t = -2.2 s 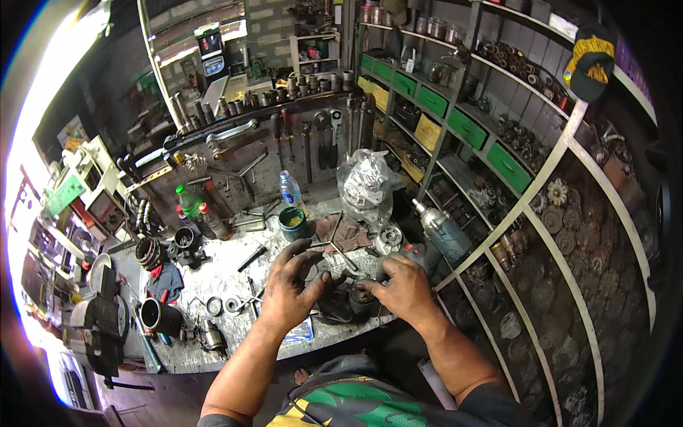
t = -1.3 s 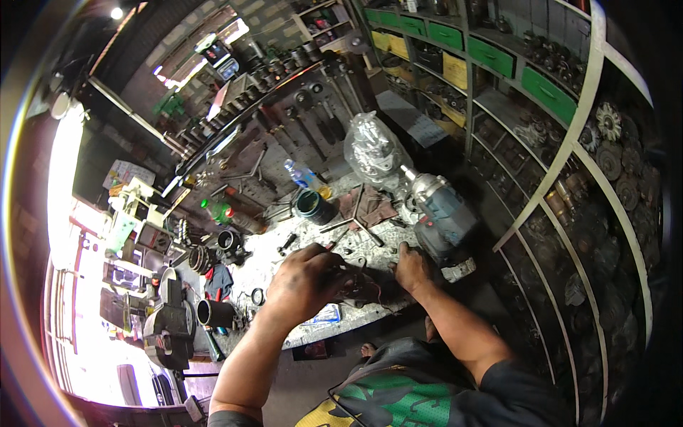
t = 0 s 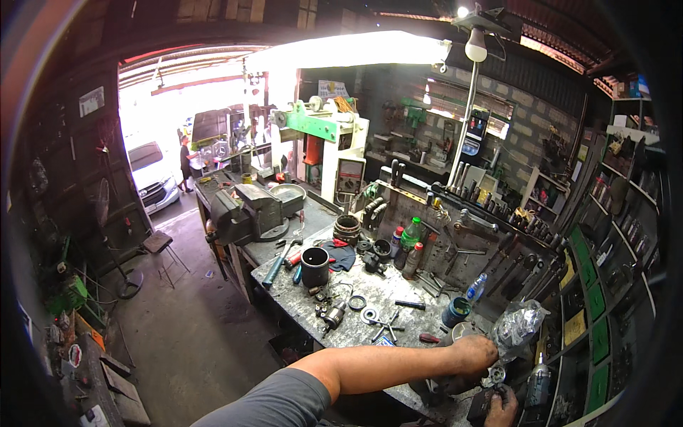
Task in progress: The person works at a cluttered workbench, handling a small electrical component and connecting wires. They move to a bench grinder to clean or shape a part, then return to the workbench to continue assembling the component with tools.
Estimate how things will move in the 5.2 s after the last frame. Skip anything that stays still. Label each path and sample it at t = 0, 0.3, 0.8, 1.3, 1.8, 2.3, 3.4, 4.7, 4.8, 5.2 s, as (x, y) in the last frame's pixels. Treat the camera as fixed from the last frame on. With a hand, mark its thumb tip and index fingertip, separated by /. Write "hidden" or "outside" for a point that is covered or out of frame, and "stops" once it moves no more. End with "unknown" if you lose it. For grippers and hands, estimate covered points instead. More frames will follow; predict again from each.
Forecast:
left hand: (481, 371)/(481, 363) (476, 374)/(478, 364) (472, 372)/(474, 366) (461, 370)/(473, 364) (470, 365)/(470, 361) (469, 367)/(467, 363) (474, 365)/(472, 361) stops
right hand: (497, 395)/(496, 388) (502, 391)/(503, 385) (500, 396)/(505, 388) (495, 379)/(494, 369) (491, 379)/(492, 376) (495, 380)/(496, 376) (483, 379)/(488, 382) (494, 375)/(490, 369) (490, 376)/(489, 370) (496, 379)/(493, 368)

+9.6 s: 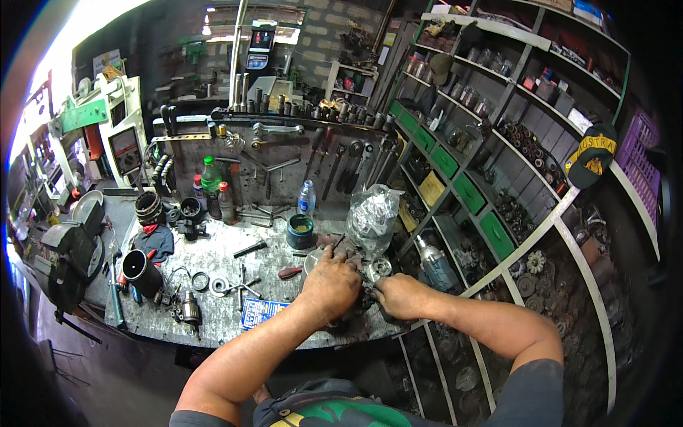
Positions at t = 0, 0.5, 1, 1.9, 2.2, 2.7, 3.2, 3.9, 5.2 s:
metal starter motor: (352, 303) (355, 302) (370, 299) (359, 302) (356, 300) (360, 298) (358, 301) (368, 294) (336, 281)
left hand: (353, 286)/(349, 282) (354, 282)/(351, 279) (367, 279)/(362, 275) (365, 286)/(359, 278) (363, 286)/(357, 277) (363, 290)/(357, 278) (361, 286)/(356, 277) (360, 292)/(354, 284) (342, 301)/(311, 261)
right hand: (374, 293)/(381, 292) (382, 294)/(388, 293) (387, 286)/(386, 280) (384, 282)/(383, 277) (382, 284)/(381, 278) (383, 279)/(384, 274) (381, 283)/(379, 276) (389, 278)/(391, 274) (340, 336)/(331, 311)

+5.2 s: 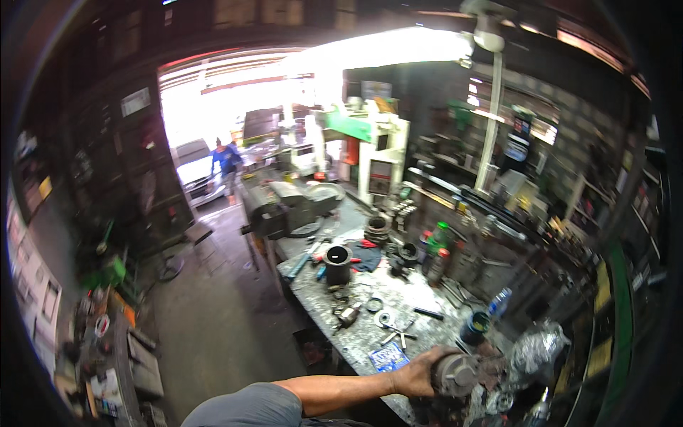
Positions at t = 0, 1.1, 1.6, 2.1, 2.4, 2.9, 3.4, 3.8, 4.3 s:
metal starter motor: (461, 376) (161, 327) (120, 310) (107, 316) (107, 320) (107, 337) (106, 339) (110, 342) (105, 329)
black jumper cable with metal clamp: hidden hidden (159, 340) (159, 340) (159, 340) (169, 337) (179, 334) (175, 330) (179, 335)
left hand: (449, 393)/(459, 349) (167, 345)/(162, 335) (129, 317)/(126, 318) (108, 318)/(103, 322) (107, 323)/(101, 323) (101, 333)/(90, 329) (100, 333)/(90, 330) (100, 337)/(89, 336) (101, 323)/(97, 324)
right hand: (419, 423)/(436, 401) (160, 328)/(166, 328) (112, 305)/(120, 315) (143, 311)/(148, 309) (167, 319)/(169, 320) (173, 343)/(173, 348) (186, 334)/(186, 338) (181, 329)/(183, 334) (186, 334)/(187, 338)

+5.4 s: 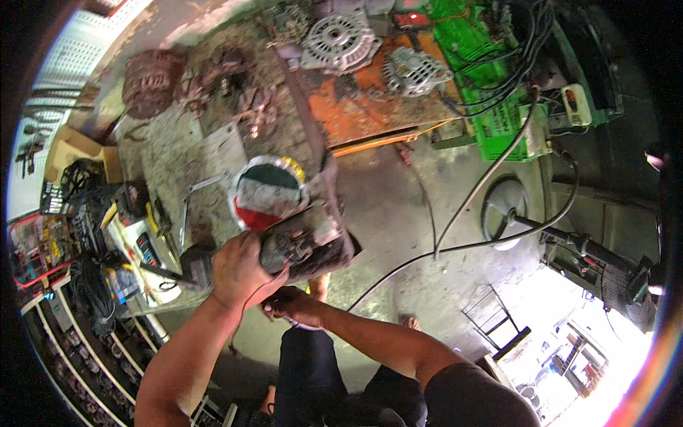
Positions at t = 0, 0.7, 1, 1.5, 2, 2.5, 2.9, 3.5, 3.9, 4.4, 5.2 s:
metal starter motor: (299, 241) (283, 243) (279, 258) (283, 257) (293, 239) (295, 233) (303, 237) stops
black jumper cable with metal clamp: (280, 312) (298, 290) (313, 269) (312, 261) (296, 319) (300, 316) (300, 322) (321, 339) (325, 341) stops
black jumper cable with reddish clamp: (404, 155) (404, 155) (409, 171) (366, 192) (366, 237) (345, 234) (348, 238) (348, 236) (387, 238) (354, 188) (332, 213)
left hand: (283, 266)/(262, 240) (264, 271)/(250, 245) (265, 280)/(248, 250) (286, 286)/(264, 259) (290, 268)/(266, 245) (298, 257)/(273, 233) (299, 262)/(279, 240) stops
right hand: (263, 313)/(258, 303) (403, 186)/(403, 192) (403, 181)/(414, 173) (367, 207)/(373, 200) (383, 250)/(379, 244) (347, 246)/(356, 247) (350, 246)/(364, 252) (349, 247)/(364, 250) (382, 246)/(384, 230) (361, 204)/(355, 184) (328, 220)/(330, 217)

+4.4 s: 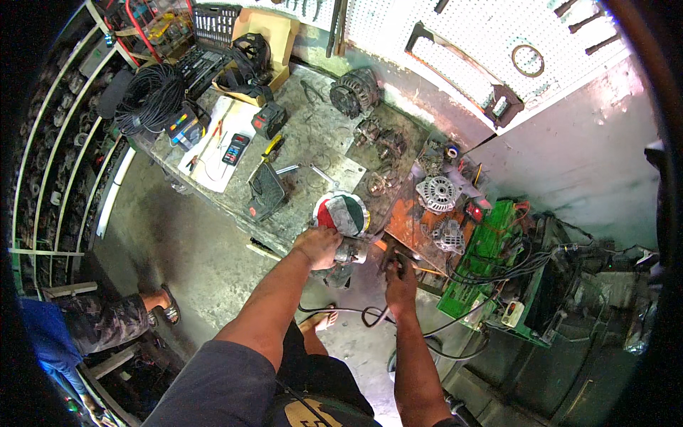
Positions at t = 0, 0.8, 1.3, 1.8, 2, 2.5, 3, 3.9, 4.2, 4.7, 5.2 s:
black jumper cable with reddish clamp: (391, 256) (364, 257) (365, 257) (365, 257) (367, 258) (366, 266) (365, 262) (364, 262) (365, 262) (366, 268) (357, 270)
right hand: (394, 263)/(397, 255) (366, 257)/(364, 257) (366, 260)/(364, 257) (368, 260)/(366, 255) (369, 260)/(366, 257) (368, 269)/(366, 262) (366, 265)/(368, 257) (366, 265)/(366, 259) (365, 262)/(364, 259) (368, 269)/(364, 267) (362, 271)/(361, 268)

